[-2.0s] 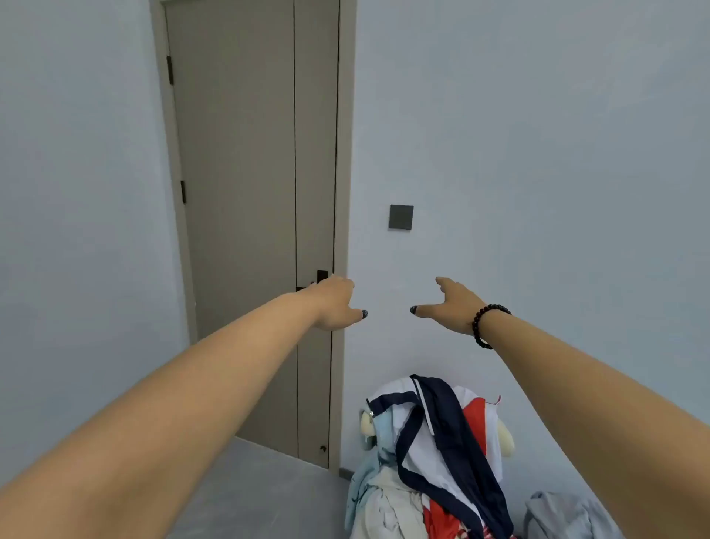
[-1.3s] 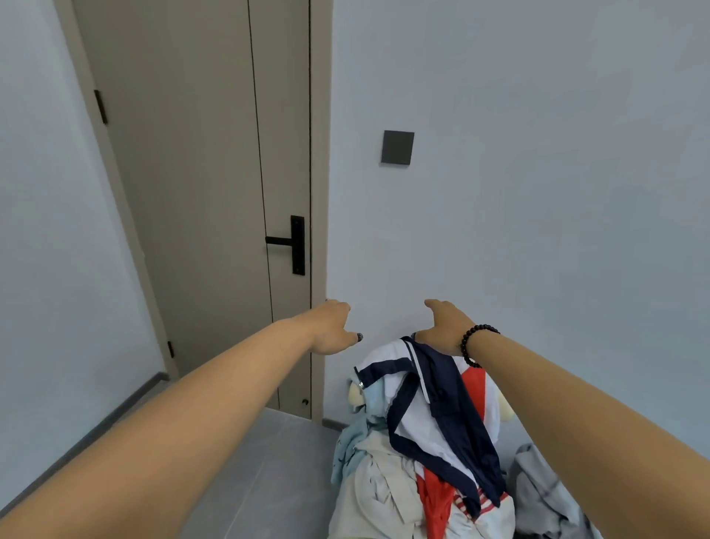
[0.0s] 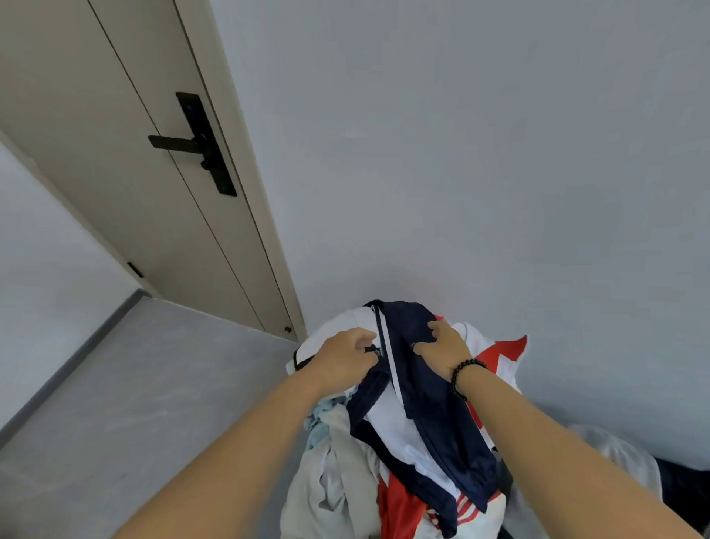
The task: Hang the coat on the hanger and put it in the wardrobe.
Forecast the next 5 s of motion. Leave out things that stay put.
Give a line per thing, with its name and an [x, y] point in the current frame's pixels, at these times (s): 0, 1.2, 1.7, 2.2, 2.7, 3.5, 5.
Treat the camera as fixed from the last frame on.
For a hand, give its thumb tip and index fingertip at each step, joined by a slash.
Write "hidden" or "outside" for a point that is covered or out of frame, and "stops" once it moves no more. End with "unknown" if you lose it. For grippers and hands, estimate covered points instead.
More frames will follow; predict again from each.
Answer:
navy and white zip jacket: [413, 400] [402, 393] [342, 419] [310, 441] outside outside outside
left hand: [372, 356]/[375, 334] [332, 336]/[338, 355] [286, 382]/[294, 360] [232, 477]/[239, 470] [167, 516]/[125, 469] outside unknown
right hand: [415, 347]/[429, 324] [371, 322]/[395, 333] [333, 424]/[331, 429] [311, 334]/[310, 324] [72, 489]/[146, 499] unknown

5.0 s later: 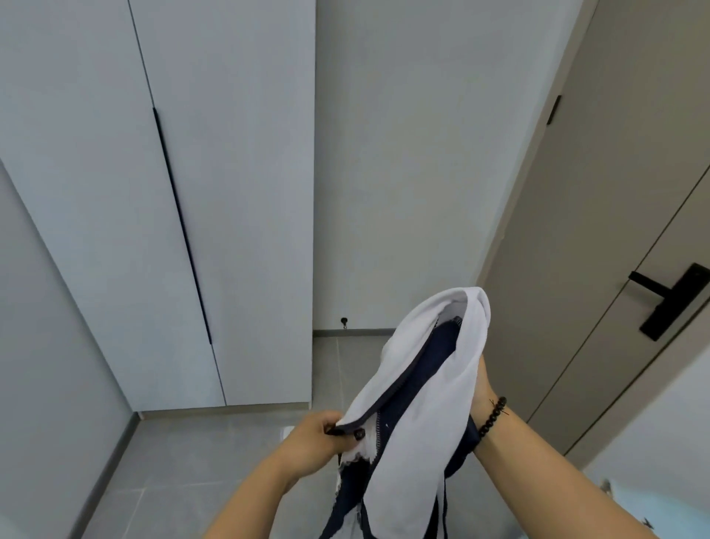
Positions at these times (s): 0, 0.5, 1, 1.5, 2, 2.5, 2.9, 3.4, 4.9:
navy and white zip jacket: [410, 428] [279, 449] [60, 427] [76, 391] [187, 307] [194, 261] [150, 254] [85, 238] [89, 263]
white wardrobe door with black handle: [246, 200] [246, 200] [246, 200] [246, 200] [246, 200] [246, 200] [246, 200] [246, 200] [262, 180]
left hand: [357, 444]/[362, 438] [229, 389]/[244, 391] [115, 321]/[113, 333] [71, 333]/[80, 330] [113, 313]/[119, 318] [196, 278]/[196, 263] [144, 264]/[147, 269] [74, 211]/[80, 212] [87, 233]/[95, 236]
right hand: [440, 329]/[446, 348] [351, 396]/[341, 410] [124, 361]/[144, 304] [107, 324]/[96, 323] [207, 251]/[197, 237] [187, 225]/[172, 207] [143, 209]/[130, 189] [158, 217]/[152, 210] [168, 218]/[170, 207]

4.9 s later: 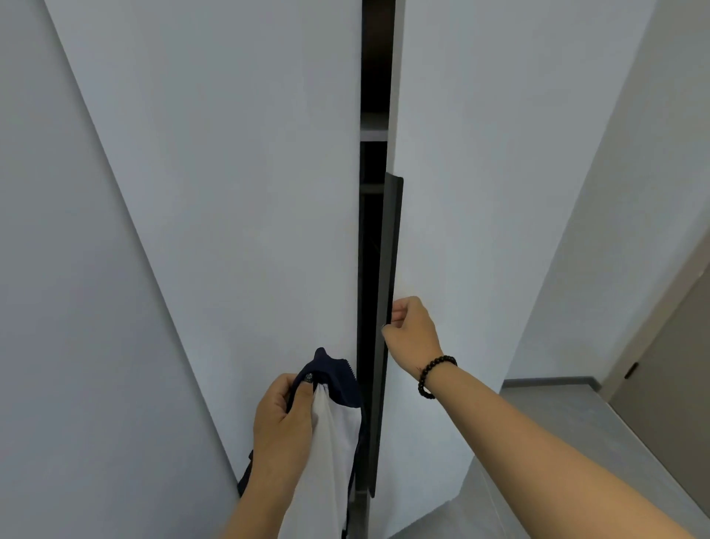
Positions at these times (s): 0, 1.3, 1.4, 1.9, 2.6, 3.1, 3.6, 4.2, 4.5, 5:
navy and white zip jacket: [324, 445] outside outside outside [430, 445] [452, 364] [455, 375] [413, 472] outside outside
white wardrobe door with black handle: [483, 244] [617, 279] [622, 283] [608, 297] stops
plain white wardrobe door: [250, 244] [250, 244] [250, 244] [250, 244] [250, 244] [250, 244] [244, 240] [244, 258] [230, 280] [154, 296]
left hand: [304, 379]/[321, 387] [622, 484]/[650, 503] [597, 493]/[646, 528] [551, 439]/[598, 477] [394, 349]/[410, 364] [366, 298]/[379, 275] [349, 289]/[368, 263] [323, 362]/[337, 347] [272, 408]/[282, 397] [96, 464]/[135, 425]
right hand: [390, 327]/[388, 307] outside outside [610, 496]/[584, 423] [436, 351]/[448, 379] [447, 283]/[469, 306] [430, 295]/[450, 315] [396, 357]/[419, 385] [338, 440]/[359, 486] [261, 503]/outside

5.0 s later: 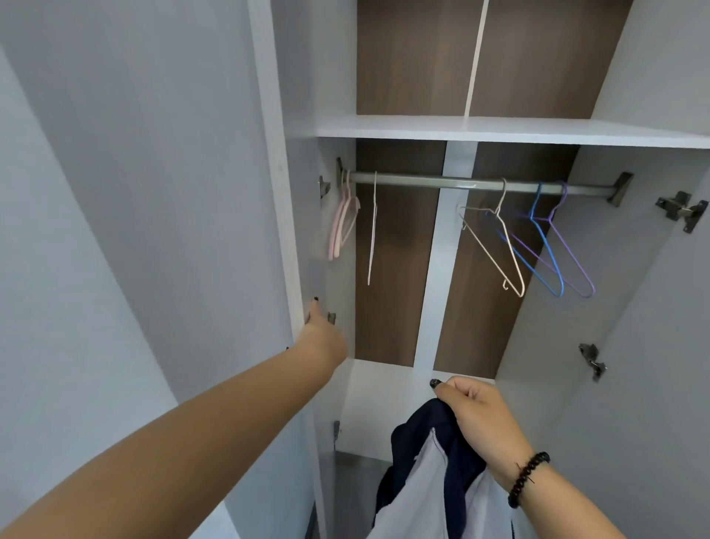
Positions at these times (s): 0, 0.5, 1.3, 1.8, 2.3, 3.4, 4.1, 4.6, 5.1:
navy and white zip jacket: [435, 478] [415, 476] [487, 432] [575, 383] [599, 323] [485, 275] [485, 266] [504, 330] [524, 398]
purple hanger: [558, 247] [558, 247] [558, 247] [558, 247] [558, 247] [552, 240] [579, 242] [624, 306] [646, 406]
plain white wardrobe door: [305, 256] [271, 259] [269, 227] stops
left hand: [310, 346]/[325, 331] [251, 351]/[268, 344] [437, 409]/[451, 391] [491, 320]/[501, 322] [571, 266]/[579, 269] [492, 245]/[489, 253] [482, 237]/[481, 233] [498, 267]/[491, 276] [515, 348]/[512, 342]
right hand: [432, 382]/[456, 412] [397, 384]/[421, 410] [513, 307]/[518, 330] [661, 306]/[656, 328] [602, 289]/[594, 283] [555, 257]/[564, 256] [587, 255]/[579, 262] [644, 324]/[634, 321] [681, 425]/[705, 440]

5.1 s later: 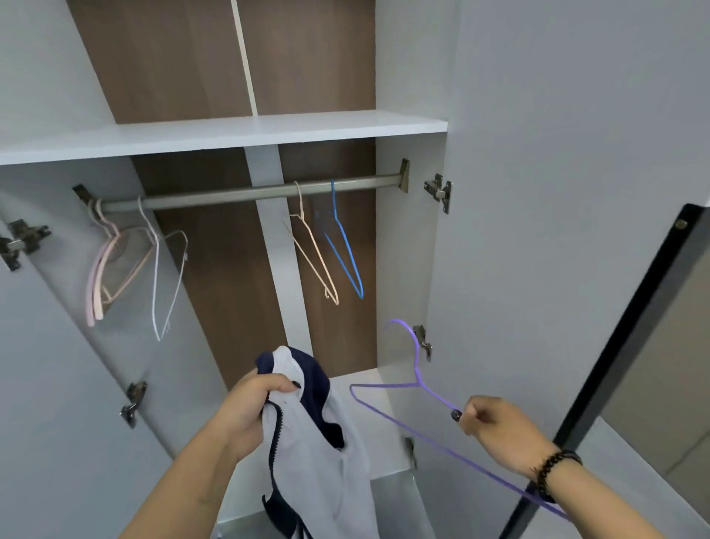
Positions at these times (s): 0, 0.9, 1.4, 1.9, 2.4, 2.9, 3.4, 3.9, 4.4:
navy and white zip jacket: [314, 450] outside hidden outside outside outside outside outside outside
purple hanger: [427, 411] outside outside outside outside outside outside outside outside
left hand: [295, 393]/[302, 379] outside outside outside outside unknown
right hand: [460, 417]/[474, 432] outside outside outside outside/[617, 503] outside [430, 487]/[425, 537] [410, 447]/[387, 498] [312, 462]/[279, 508]

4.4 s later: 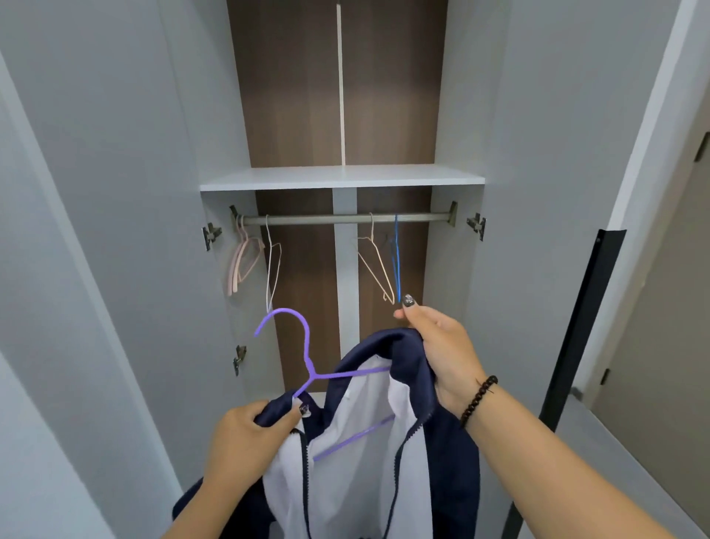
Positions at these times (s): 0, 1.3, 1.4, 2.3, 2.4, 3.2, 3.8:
navy and white zip jacket: [355, 456] [284, 429] [275, 427] [357, 340] [370, 330] [369, 290] [338, 275]
purple hanger: [324, 398] [268, 368] [259, 364] [357, 294] [369, 287] [365, 252] [342, 235]
left hand: [300, 407]/[280, 434] [240, 371]/[208, 391] [231, 368]/[195, 392] [345, 304]/[322, 312] [350, 300]/[340, 301] [349, 292]/[336, 278] [336, 271]/[338, 262]
right hand: [400, 308]/[389, 315] [365, 353]/[353, 337] [361, 352]/[347, 342] [372, 293]/[368, 298] [382, 287]/[378, 293] [378, 249]/[379, 258] [350, 242]/[349, 245]

